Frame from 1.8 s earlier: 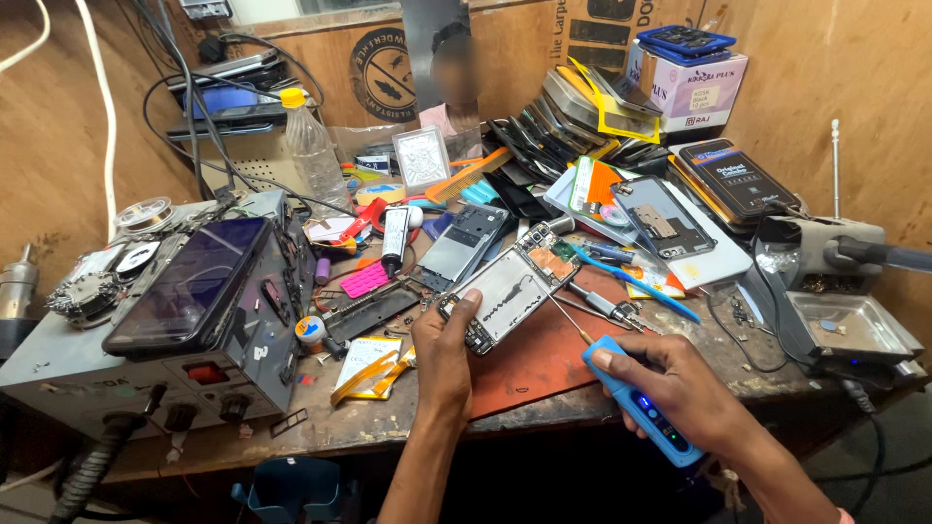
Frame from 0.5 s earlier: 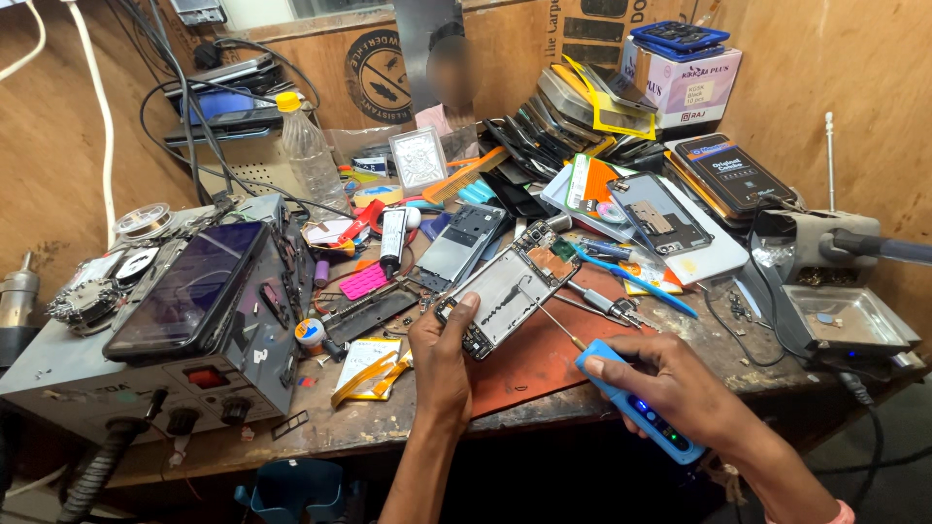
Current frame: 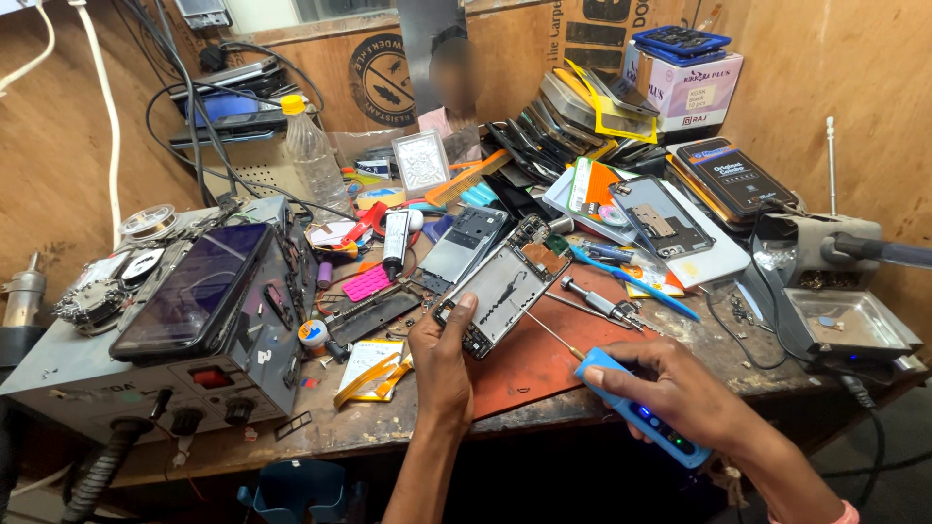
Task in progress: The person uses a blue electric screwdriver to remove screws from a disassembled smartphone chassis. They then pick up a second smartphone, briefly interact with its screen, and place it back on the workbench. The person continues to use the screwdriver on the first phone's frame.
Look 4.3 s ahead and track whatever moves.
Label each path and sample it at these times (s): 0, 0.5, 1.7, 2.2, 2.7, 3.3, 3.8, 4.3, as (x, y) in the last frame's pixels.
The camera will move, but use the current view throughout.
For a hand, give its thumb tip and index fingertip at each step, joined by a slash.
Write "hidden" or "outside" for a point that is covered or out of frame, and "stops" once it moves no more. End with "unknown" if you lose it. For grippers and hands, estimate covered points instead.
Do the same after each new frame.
right hand: (591, 375)/(601, 400) (586, 366)/(587, 388) (582, 374)/(583, 386) (585, 361)/(584, 377) stops

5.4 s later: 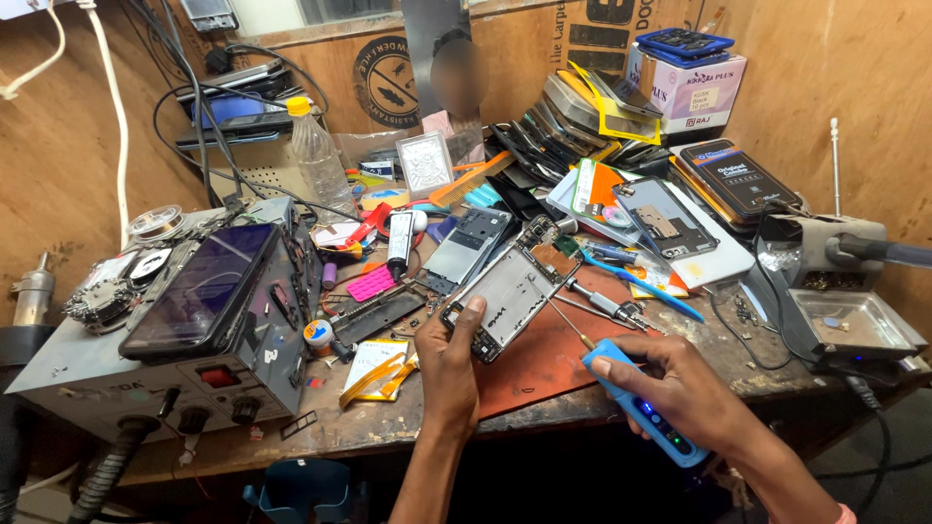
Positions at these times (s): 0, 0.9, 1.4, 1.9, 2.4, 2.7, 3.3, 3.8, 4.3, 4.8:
blue electric screwdriver: (641, 400) (639, 401) (640, 401) (640, 402) (639, 404) (639, 404) (632, 409) (633, 409) (631, 412) (628, 415)
right hand: (599, 364)/(586, 375) (590, 367)/(586, 382) (592, 366)/(583, 373) (592, 367)/(585, 374) (590, 371)/(585, 380) (587, 371)/(583, 380) (581, 392)/(586, 384) (582, 388)/(586, 386) (582, 396)/(587, 372) (577, 403)/(581, 375)

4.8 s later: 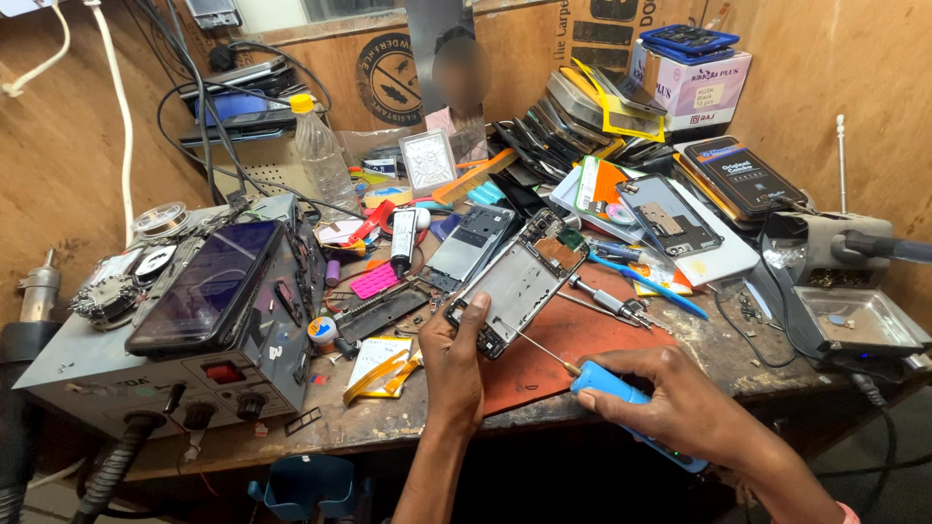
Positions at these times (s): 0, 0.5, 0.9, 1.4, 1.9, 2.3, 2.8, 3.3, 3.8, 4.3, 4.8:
right hand: (581, 401)/(585, 373) (580, 407)/(584, 375) (586, 388)/(592, 378) (586, 371)/(589, 375) (587, 375)/(589, 367) (579, 375)/(582, 360) (584, 375)/(587, 365) (586, 368)/(589, 373) (581, 379)/(590, 378) (587, 372)/(592, 376) (593, 362)/(593, 369)

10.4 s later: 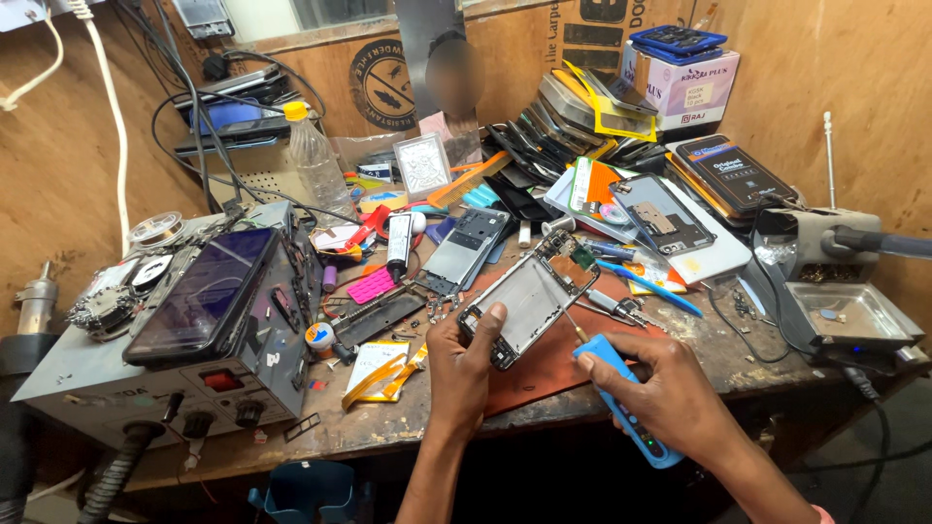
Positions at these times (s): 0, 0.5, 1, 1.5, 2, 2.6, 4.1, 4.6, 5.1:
disassembled smartphone chassis: (527, 298) (527, 300) (531, 301) (532, 300) (504, 281) (498, 276) (483, 291) (522, 295) (524, 296)
left hand: (500, 306)/(514, 310) (500, 307)/(515, 303) (501, 307)/(515, 313) (501, 310)/(516, 310) (488, 300)/(491, 283) (478, 294)/(485, 282) (472, 294)/(464, 282) (500, 317)/(503, 310) (499, 314)/(504, 301)

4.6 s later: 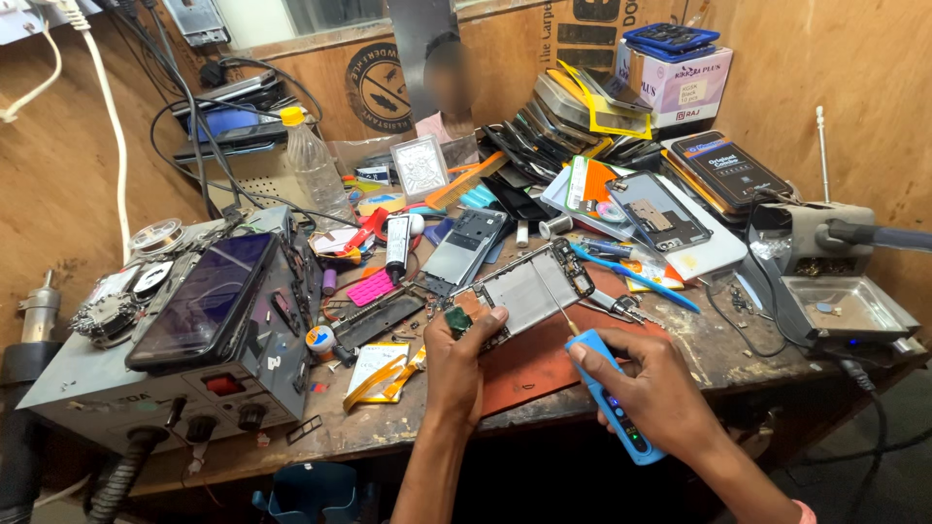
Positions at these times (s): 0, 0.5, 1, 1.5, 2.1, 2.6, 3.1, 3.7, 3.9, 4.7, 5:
right hand: (573, 350)/(578, 365) (573, 348)/(581, 373) (573, 351)/(574, 353) (567, 357)/(570, 347) (565, 366)/(567, 348) (565, 373)/(565, 352) (563, 369)/(565, 345) (566, 366)/(570, 350) (572, 351)/(579, 360) (582, 350)/(588, 375) (576, 349)/(586, 372)

